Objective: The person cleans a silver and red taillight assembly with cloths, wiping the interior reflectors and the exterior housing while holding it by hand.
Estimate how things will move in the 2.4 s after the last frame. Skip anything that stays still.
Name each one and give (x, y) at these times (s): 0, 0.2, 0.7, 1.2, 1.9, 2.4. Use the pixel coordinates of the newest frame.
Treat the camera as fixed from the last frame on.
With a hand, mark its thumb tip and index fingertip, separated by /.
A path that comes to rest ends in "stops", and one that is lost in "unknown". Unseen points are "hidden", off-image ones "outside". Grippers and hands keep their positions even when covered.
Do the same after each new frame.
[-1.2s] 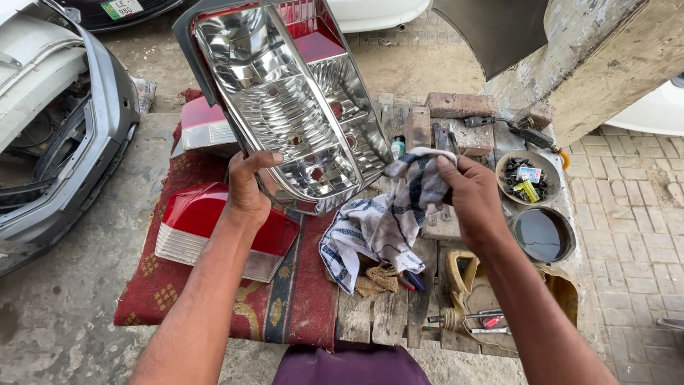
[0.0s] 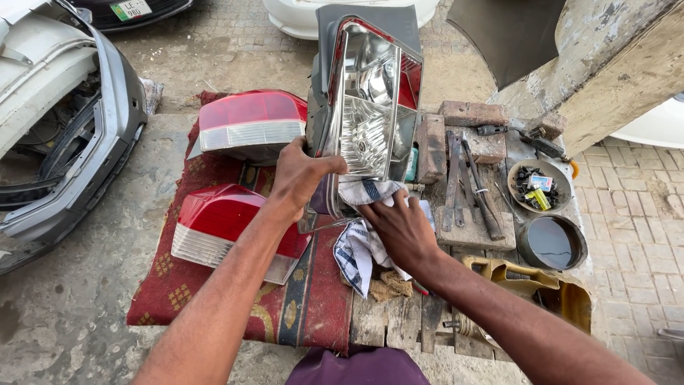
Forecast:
silver and red taillight housing: (366, 107) (366, 112) (377, 106) (381, 98) (363, 107) (374, 117)
left hand: (346, 168)/(327, 153) (349, 169)/(331, 157) (370, 161)/(335, 147) (362, 165)/(330, 135) (351, 165)/(319, 145) (363, 173)/(325, 149)
right hand: (397, 232)/(371, 214) (399, 234)/(373, 219) (399, 235)/(378, 215) (365, 242)/(355, 204) (391, 224)/(367, 208) (370, 236)/(350, 219)

